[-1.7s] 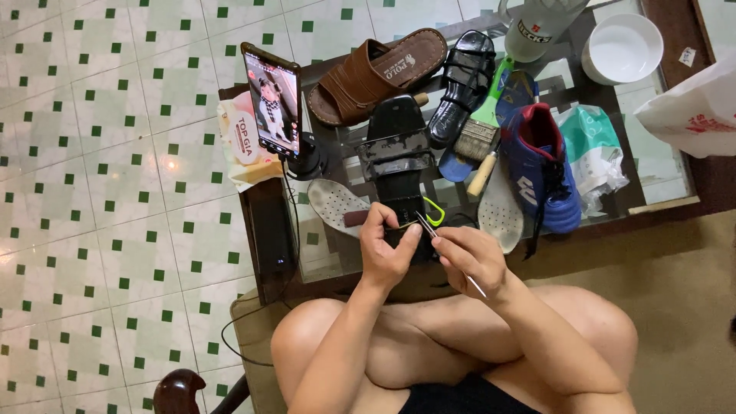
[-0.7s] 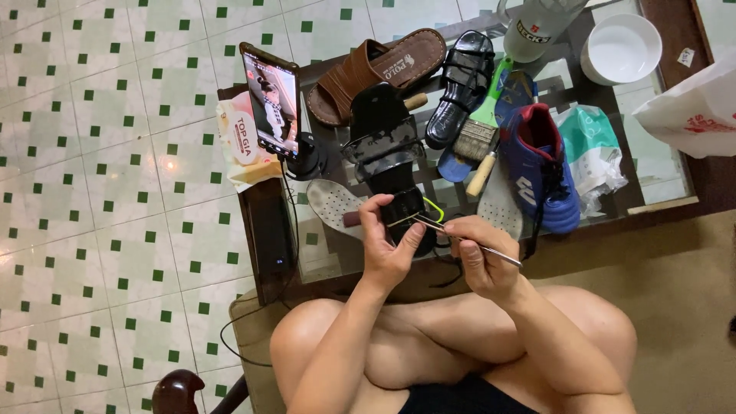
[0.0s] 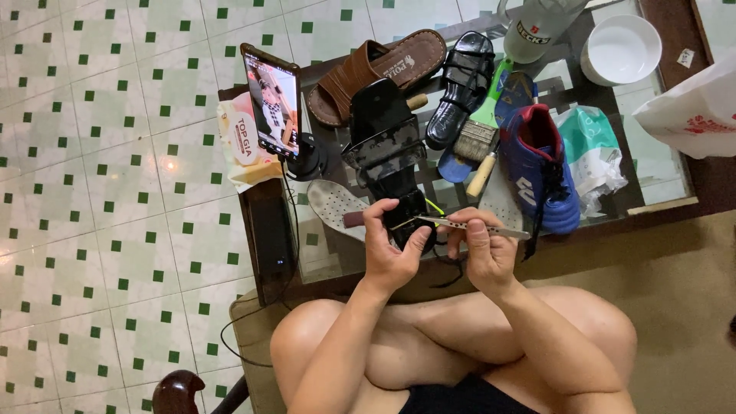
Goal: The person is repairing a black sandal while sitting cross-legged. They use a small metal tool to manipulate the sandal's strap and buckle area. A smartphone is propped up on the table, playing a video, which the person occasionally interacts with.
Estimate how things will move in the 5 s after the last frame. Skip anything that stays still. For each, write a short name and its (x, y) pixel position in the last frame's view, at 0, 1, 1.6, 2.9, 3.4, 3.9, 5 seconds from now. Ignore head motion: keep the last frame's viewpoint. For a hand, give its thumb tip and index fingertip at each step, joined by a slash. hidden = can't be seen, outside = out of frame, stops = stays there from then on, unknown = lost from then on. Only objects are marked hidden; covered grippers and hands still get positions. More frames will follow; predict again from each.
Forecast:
black sandal with worn straps: (388, 160) (393, 165) (462, 186) (480, 178) (469, 185) (466, 185) (462, 181)
thin metal tool: (474, 227) (474, 233) hidden (501, 194) (486, 198) (473, 220) (475, 238)
left hand: (429, 230)/(395, 204) (410, 228)/(396, 199) (424, 229)/(412, 188) (435, 212)/(420, 179) (470, 238)/(446, 213) (462, 229)/(448, 209) (432, 229)/(441, 185)
right hand: (477, 220)/(450, 218) (471, 229)/(446, 223) (459, 201)/(459, 222) (475, 193)/(476, 215) (465, 203)/(468, 223) (476, 212)/(465, 206) (474, 227)/(452, 226)

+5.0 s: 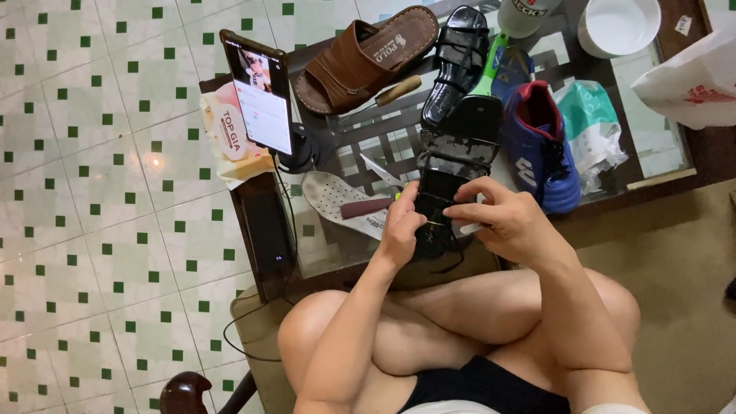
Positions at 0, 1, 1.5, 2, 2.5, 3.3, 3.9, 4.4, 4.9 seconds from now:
black sandal with worn straps: (455, 170) (437, 166) (451, 161) (462, 153) (458, 154) (465, 172) (467, 170) (471, 169) (465, 170)
thin metal tool: (470, 228) (470, 211) (470, 203) (478, 194) (476, 198) (452, 234) (455, 233) (467, 212) hidden
left hand: (427, 220)/(434, 175) (418, 221)/(413, 172) (383, 179)/(367, 145) (297, 118)/(252, 89) (459, 225)/(444, 201) (448, 226)/(444, 208) (449, 222)/(447, 209) (448, 220)/(446, 210) (446, 216)/(445, 210)
right hand: (470, 217)/(447, 217) (450, 201)/(444, 200) (443, 209)/(447, 221) (455, 197)/(451, 201) (451, 197)/(448, 202) (467, 206)/(443, 215) (472, 209)/(448, 214) (476, 195)/(471, 194) (473, 202)/(447, 208)

